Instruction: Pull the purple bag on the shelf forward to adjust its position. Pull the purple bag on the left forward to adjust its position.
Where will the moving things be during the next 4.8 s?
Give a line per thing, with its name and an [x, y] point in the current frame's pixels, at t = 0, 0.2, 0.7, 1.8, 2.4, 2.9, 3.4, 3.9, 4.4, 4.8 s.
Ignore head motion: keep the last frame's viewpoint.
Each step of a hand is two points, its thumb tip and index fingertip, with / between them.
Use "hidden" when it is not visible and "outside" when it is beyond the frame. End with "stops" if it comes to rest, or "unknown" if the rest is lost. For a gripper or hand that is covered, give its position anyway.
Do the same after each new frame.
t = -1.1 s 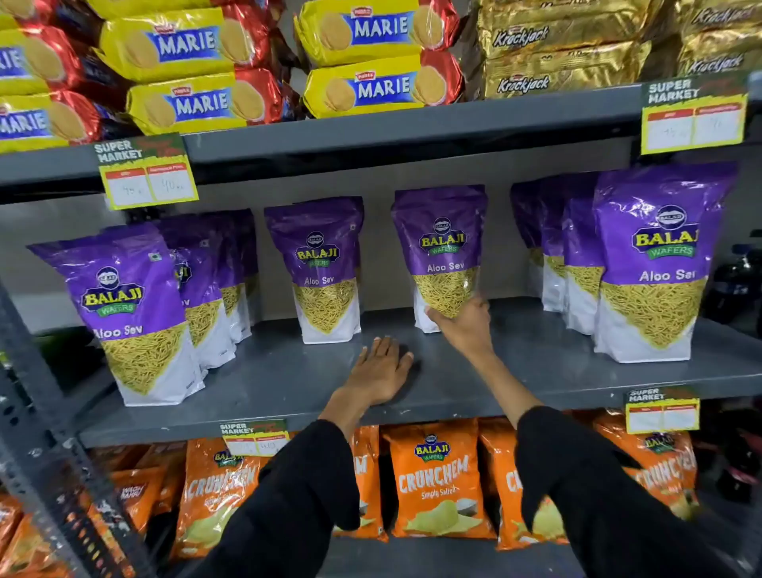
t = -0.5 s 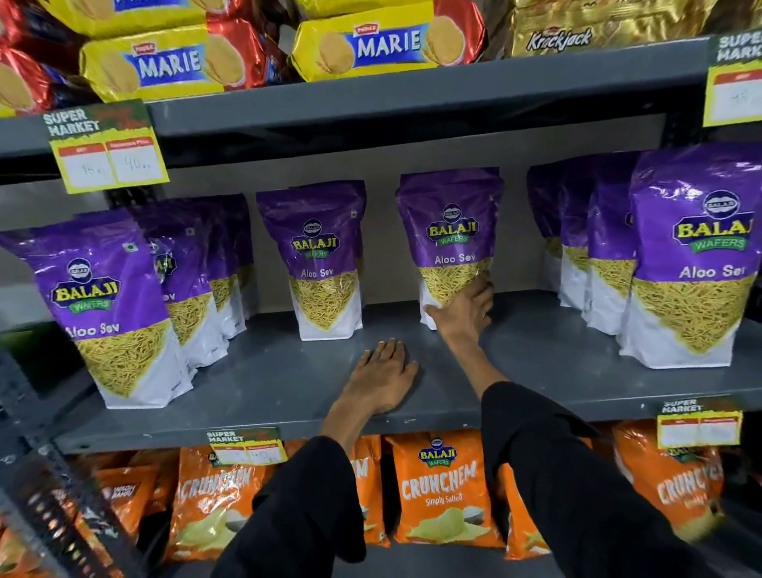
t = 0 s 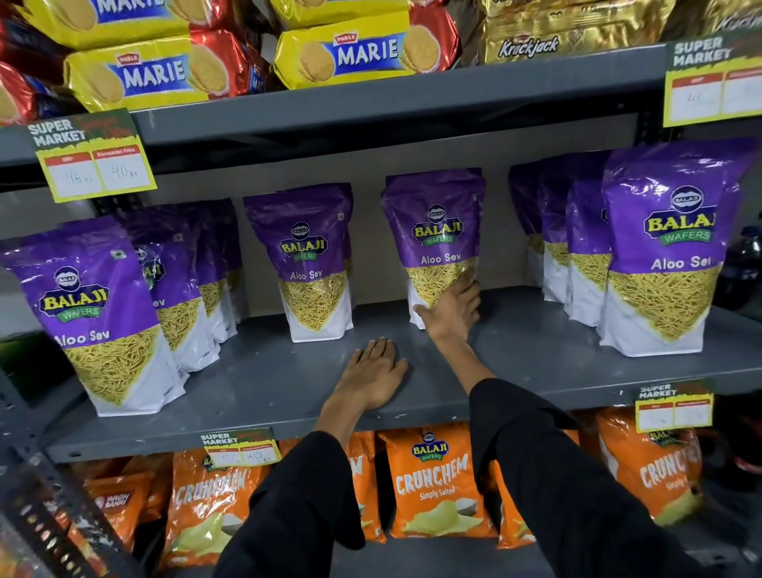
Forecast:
purple Balaji Aloo Sev bag: [437, 249] [440, 250] [453, 263] [475, 284] [466, 272] stops
left hand: [403, 359]/[391, 339] [403, 359]/[390, 338] [403, 360]/[389, 339] [404, 362]/[395, 357] [406, 367]/[391, 346] [404, 368]/[391, 346] [406, 367]/[391, 346] [406, 367]/[391, 347] [304, 379]/[302, 360] [246, 376]/[249, 363]
right hand: [412, 311]/[474, 276] [415, 315]/[479, 279] [427, 337]/[498, 292] [441, 362]/[527, 318] [434, 349]/[512, 307] [439, 349]/[515, 305] [436, 353]/[513, 305] [432, 352]/[512, 307] [341, 357]/[361, 333] [274, 319]/[342, 295]

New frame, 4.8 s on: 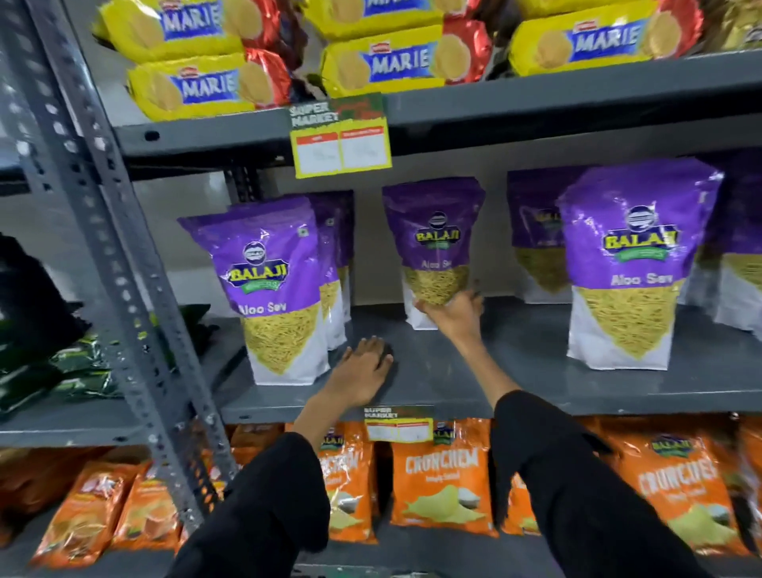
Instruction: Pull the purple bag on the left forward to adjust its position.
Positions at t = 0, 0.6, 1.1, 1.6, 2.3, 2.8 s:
purple Balaji Aloo Sev bag: [435, 254] [438, 254] [444, 264] [451, 278] stops
right hand: [411, 304]/[471, 286] [407, 313]/[469, 280] [412, 330]/[478, 290] [417, 353]/[492, 309] stops

